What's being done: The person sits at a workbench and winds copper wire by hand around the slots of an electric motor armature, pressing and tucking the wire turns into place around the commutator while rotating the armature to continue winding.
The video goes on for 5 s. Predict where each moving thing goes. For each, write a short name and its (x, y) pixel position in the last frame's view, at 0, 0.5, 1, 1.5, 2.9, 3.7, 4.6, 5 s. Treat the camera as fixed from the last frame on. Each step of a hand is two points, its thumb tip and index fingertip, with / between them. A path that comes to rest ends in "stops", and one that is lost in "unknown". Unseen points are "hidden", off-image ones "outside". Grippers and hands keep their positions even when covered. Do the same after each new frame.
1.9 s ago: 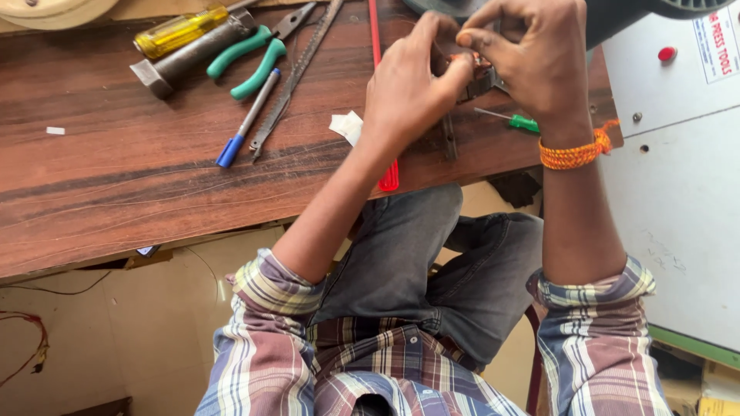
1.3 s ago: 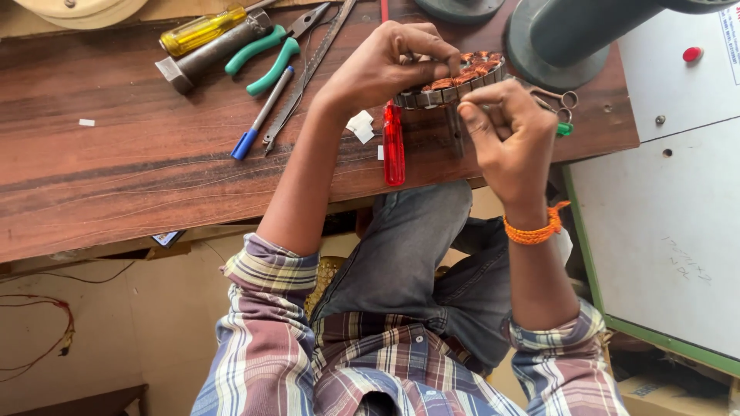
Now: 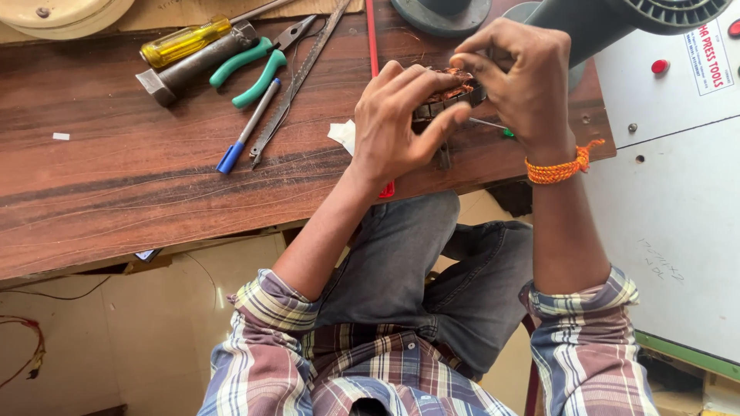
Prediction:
copper-wound motor armature: (449, 95) (435, 102) (435, 89) (442, 89) (413, 102) (446, 85) (467, 92) (447, 99)
left hand: (468, 110)/(455, 78) (447, 79)/(450, 69) (441, 72)/(451, 65) (442, 116)/(438, 70) (425, 87)/(436, 77) (441, 109)/(433, 73) (458, 76)/(440, 48) (436, 93)/(443, 89)
right hand: (456, 52)/(464, 52) (451, 75)/(463, 71) (441, 112)/(455, 113) (446, 137)/(448, 136) (436, 93)/(449, 86) (476, 114)/(480, 117) (451, 51)/(468, 46) (450, 112)/(470, 117)

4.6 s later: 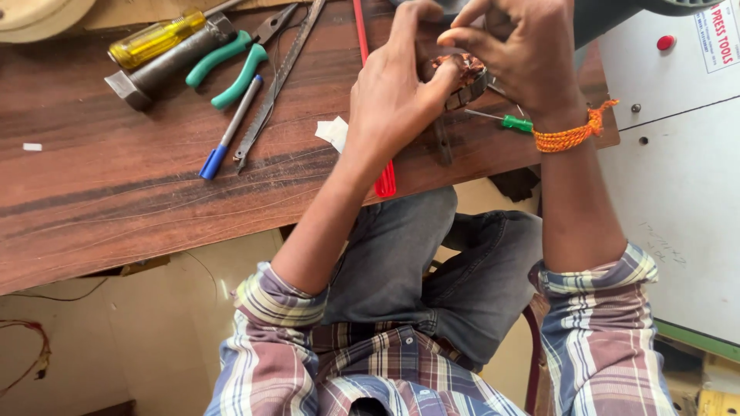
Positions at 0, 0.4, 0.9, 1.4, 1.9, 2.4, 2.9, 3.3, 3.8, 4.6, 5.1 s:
copper-wound motor armature: (462, 79) (442, 87) (443, 79) (434, 82) (441, 85) (427, 88) (441, 81) (442, 82) (454, 81) (429, 81) (440, 79)
left hand: (452, 62)/(432, 32) (430, 81)/(437, 76) (448, 108)/(433, 64) (429, 108)/(420, 73) (455, 92)/(435, 67) (426, 77)/(428, 79) (438, 112)/(422, 66) (437, 109)/(424, 67) (449, 72)/(418, 62) (434, 71)/(437, 59) (437, 103)/(425, 61)
right hand: (444, 36)/(462, 29) (445, 101)/(466, 105) (449, 112)/(457, 122) (467, 87)/(484, 96) (437, 39)/(452, 36) (446, 95)/(456, 97) (448, 126)/(450, 133) (483, 78)/(496, 84) (440, 25)/(451, 27) (430, 106)/(438, 111) (487, 92)/(500, 102)

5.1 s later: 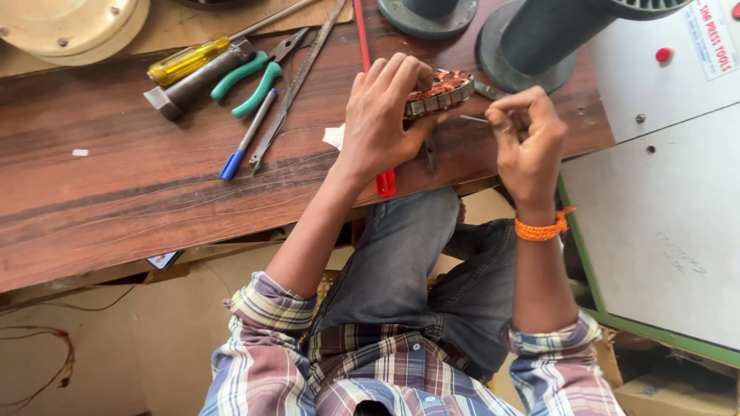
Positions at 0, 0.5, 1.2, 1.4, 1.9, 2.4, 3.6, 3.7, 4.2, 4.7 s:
left hand: (439, 115)/(426, 77) (468, 116)/(432, 87) (429, 88)/(437, 78) (435, 87)/(437, 76) (444, 113)/(432, 78) (463, 114)/(432, 80) (453, 111)/(436, 72) (454, 112)/(434, 76) (473, 117)/(437, 88) (437, 93)/(444, 78)
right hand: (487, 104)/(499, 113) (450, 61)/(460, 60) (440, 108)/(452, 112) (435, 122)/(444, 123) (507, 96)/(517, 102) (442, 55)/(456, 51) (500, 98)/(510, 104) (494, 81)/(510, 88) (455, 64)/(475, 57) (455, 103)/(468, 104)

